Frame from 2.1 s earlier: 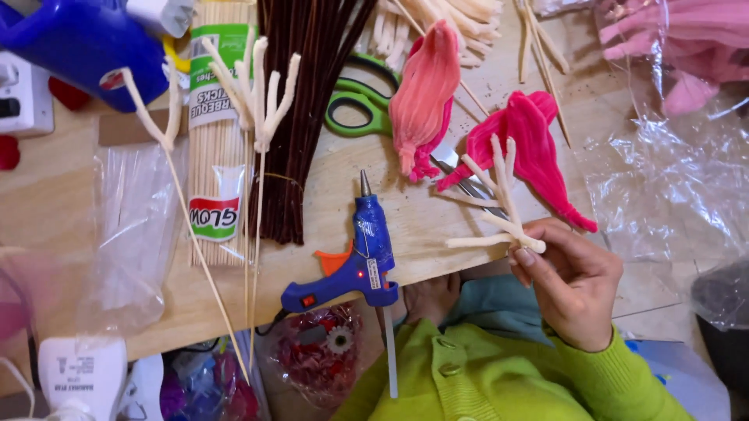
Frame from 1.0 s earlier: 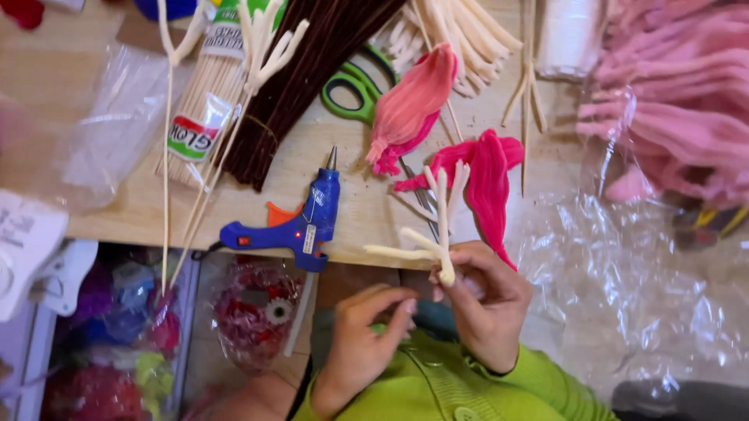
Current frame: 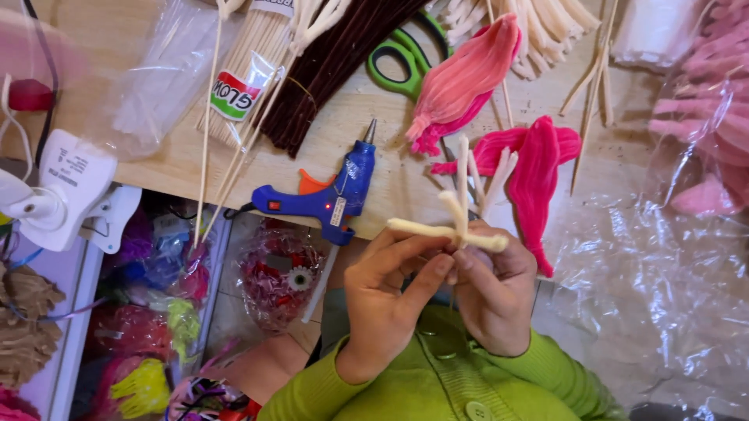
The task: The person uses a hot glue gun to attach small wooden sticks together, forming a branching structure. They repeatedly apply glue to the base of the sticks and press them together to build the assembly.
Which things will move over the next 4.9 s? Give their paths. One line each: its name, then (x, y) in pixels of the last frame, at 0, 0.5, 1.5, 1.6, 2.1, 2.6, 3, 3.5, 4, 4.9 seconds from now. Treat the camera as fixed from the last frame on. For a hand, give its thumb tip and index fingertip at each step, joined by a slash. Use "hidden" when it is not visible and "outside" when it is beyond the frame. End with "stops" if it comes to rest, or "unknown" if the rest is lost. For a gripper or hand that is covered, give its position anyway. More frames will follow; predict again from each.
cream pipe-cleaner branch on a skewer: (460, 237) (466, 231) (487, 227) (491, 223) (256, 151) (232, 74) (240, 67) (238, 73) (236, 103) (236, 103)
left hand: (446, 259)/(444, 234) (436, 283)/(435, 279) (453, 291)/(461, 280) (451, 295)/(455, 282) (247, 260)/(254, 246) (225, 108)/(229, 101) (234, 107)/(235, 101) (223, 124)/(210, 112) (361, 244)/(354, 243) (379, 270)/(384, 271)
right hand: (460, 256)/(466, 238) (462, 253)/(465, 238) (479, 247)/(486, 234) (480, 246)/(488, 232) (444, 266)/(441, 260) (437, 283)/(445, 287) (448, 288)/(458, 294) (454, 287)/(463, 294) (470, 291)/(479, 304) (463, 253)/(466, 256)

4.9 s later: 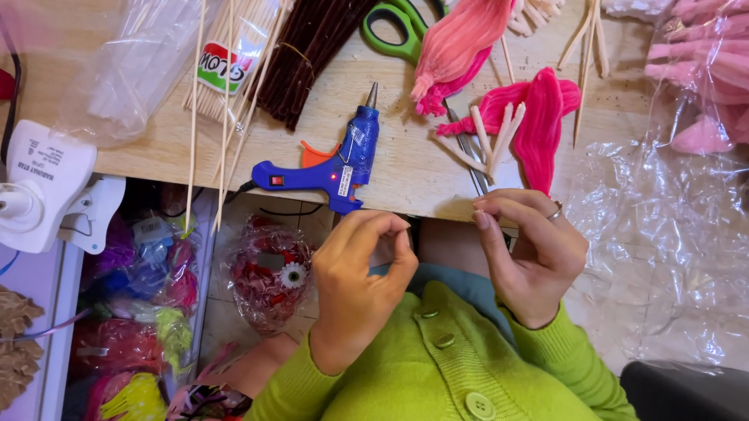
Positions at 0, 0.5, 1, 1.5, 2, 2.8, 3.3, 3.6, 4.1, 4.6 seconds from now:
single wooden skewer: (507, 56) (507, 56) (507, 56) (507, 56) hidden hidden (563, 21) (545, 33) (538, 49) (529, 48)
left hand: (399, 231)/(405, 231) (433, 229)/(431, 232) (411, 224)/(420, 221) (414, 217)/(416, 212) (324, 212)/(327, 205) (186, 104)/(185, 94) (167, 152)/(166, 146) (174, 150)/(149, 130) (177, 108)/(176, 99) (174, 125)/(168, 122)
right hand: (481, 208)/(485, 210) (581, 150)/(576, 165) (527, 162)/(526, 162) (502, 132)/(514, 149) (519, 57)/(517, 44) (594, 60)/(587, 22) (570, 56)/(563, 34) (544, 79)/(544, 51) (534, 100)/(538, 78) (527, 104)/(531, 83)

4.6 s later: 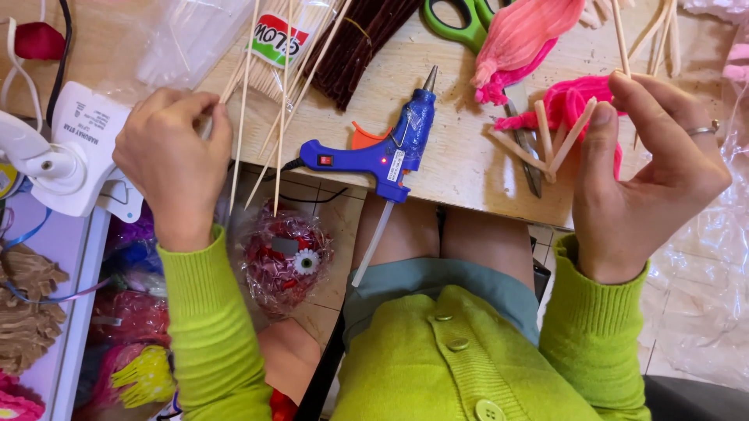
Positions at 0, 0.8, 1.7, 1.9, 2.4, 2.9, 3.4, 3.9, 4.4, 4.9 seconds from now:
single wooden skewer: (620, 35) (623, 55) (619, 75) (641, 80) (655, 85) (710, 86) (738, 102) (738, 104) (724, 120) (519, 140)
bunch of wooden skewers: hidden (233, 84) (219, 109) (206, 130) (191, 172) (352, 163) (606, 149) (647, 92) (643, 104) (643, 104)
left hand: (220, 97)/(214, 94) (234, 91)/(224, 90) (226, 127)/(198, 131) (207, 144)/(196, 162) (155, 265)/(166, 281) unknown
right hand: (611, 95)/(617, 73) (611, 114)/(619, 90) (610, 144)/(618, 125) (633, 152)/(641, 132) (675, 161)/(672, 139) (717, 164)/(718, 151) (727, 179)/(738, 169) (717, 198)/(725, 185) (725, 236)/(728, 221) (612, 280)/(579, 287)

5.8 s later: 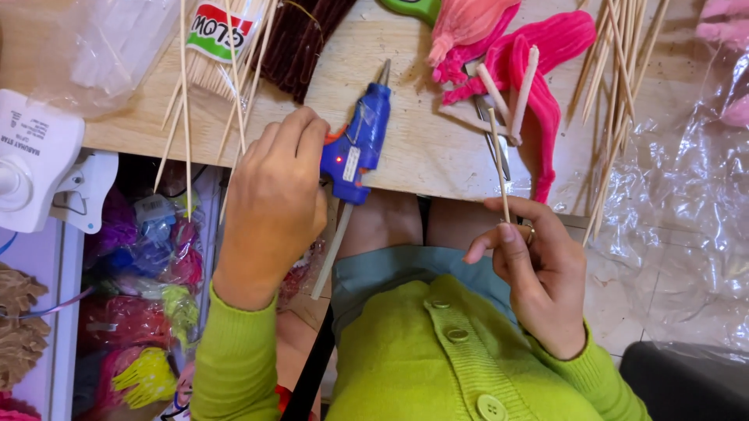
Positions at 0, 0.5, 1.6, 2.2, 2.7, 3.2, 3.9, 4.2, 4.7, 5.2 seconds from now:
cream pipe-cleaner branch cluster: (503, 108) (503, 108) (502, 120) (508, 127) (510, 128) (522, 126) (485, 134) (489, 143) (495, 157) (540, 112)
single wooden skewer: (501, 181) (562, 172) (611, 115) (636, 129) (649, 130) (657, 138) (611, 155) (585, 127) (157, 367) (501, 195)
blue hot glue gun: (351, 146) (361, 209) (423, 249) (430, 251) (434, 258) (380, 197) (375, 126) stops
left hand: (306, 178)/(326, 130) (402, 241)/(356, 191) (460, 302)/(397, 246) (469, 301)/(394, 258) (475, 308)/(394, 264) (409, 220)/(368, 174) (531, 216)/(511, 149) (597, 176)/(575, 168) (459, 313)/(476, 262) (487, 219)/(492, 221)
right hand: (507, 228)/(492, 202) (521, 197)/(516, 201) (523, 127)/(522, 134) (528, 142)/(528, 148) (532, 139)/(532, 145) (542, 136)/(542, 152) (498, 176)/(509, 201) (507, 206)/(534, 246) (515, 173)/(513, 176) (560, 140)/(549, 142)

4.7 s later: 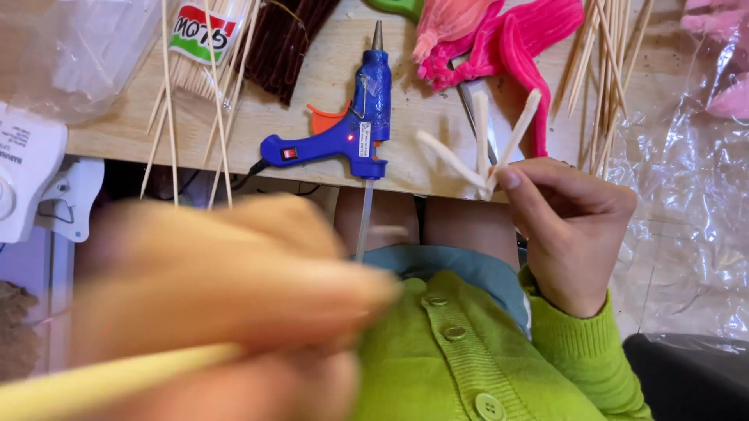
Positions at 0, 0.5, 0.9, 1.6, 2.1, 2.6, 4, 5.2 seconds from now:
cream pipe-cleaner branch cluster: (483, 150) (526, 103) (537, 97) (543, 96) (549, 95) (552, 98) (579, 113) (586, 116)
single wooden skewer: (117, 377) (490, 188) (492, 186) (502, 193) (502, 193) (500, 190) (514, 200) (521, 198)
left hand: (436, 309)/(459, 256) (476, 213)/(481, 215) (483, 204)/(487, 210) (496, 207)/(493, 212) (499, 207)/(498, 211) (501, 199)/(496, 208) (509, 214)/(510, 213) (520, 210)/(515, 217)
right hand: (504, 166)/(502, 169) (548, 130)/(537, 133) (556, 124)/(544, 125) (554, 123)/(552, 125) (568, 122)/(558, 127) (563, 125)/(550, 135) (546, 182)/(543, 166) (547, 181)/(545, 172)

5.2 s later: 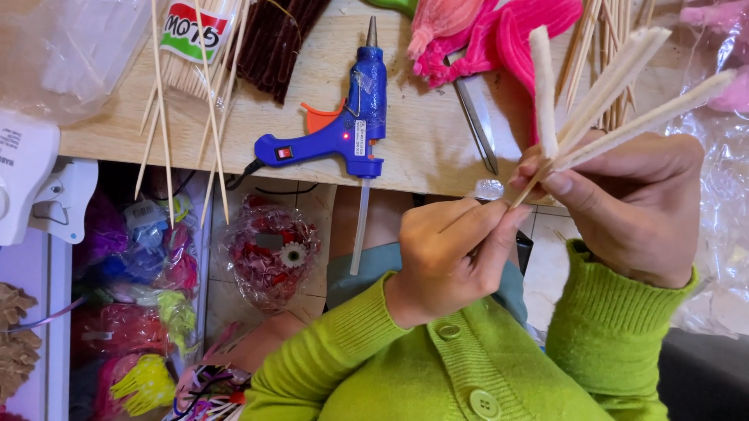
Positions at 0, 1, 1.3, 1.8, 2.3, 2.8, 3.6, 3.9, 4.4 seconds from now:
cream pipe-cleaner branch cluster: (585, 112) (563, 93) (575, 97) (580, 105) (574, 106) (579, 89) (567, 84) (558, 75) (552, 81)
single wooden skewer: (520, 196) (507, 189) (514, 195) (518, 200) (518, 198) (518, 192) (501, 197) (447, 298) (446, 288)
left hand: (519, 209)/(514, 215) (504, 200)/(506, 200) (513, 207)/(514, 203) (515, 212)/(515, 212) (516, 208)/(513, 215) (521, 201)/(513, 205) (574, 138)/(554, 101) (547, 133)/(554, 126) (527, 139)/(533, 134)
right hand: (546, 179)/(544, 169) (553, 167)/(551, 144) (546, 166)/(555, 140) (542, 170)/(555, 152) (543, 171)/(558, 149) (542, 157)/(564, 140) (516, 163)/(549, 143) (514, 174)/(550, 143) (533, 178)/(539, 151)

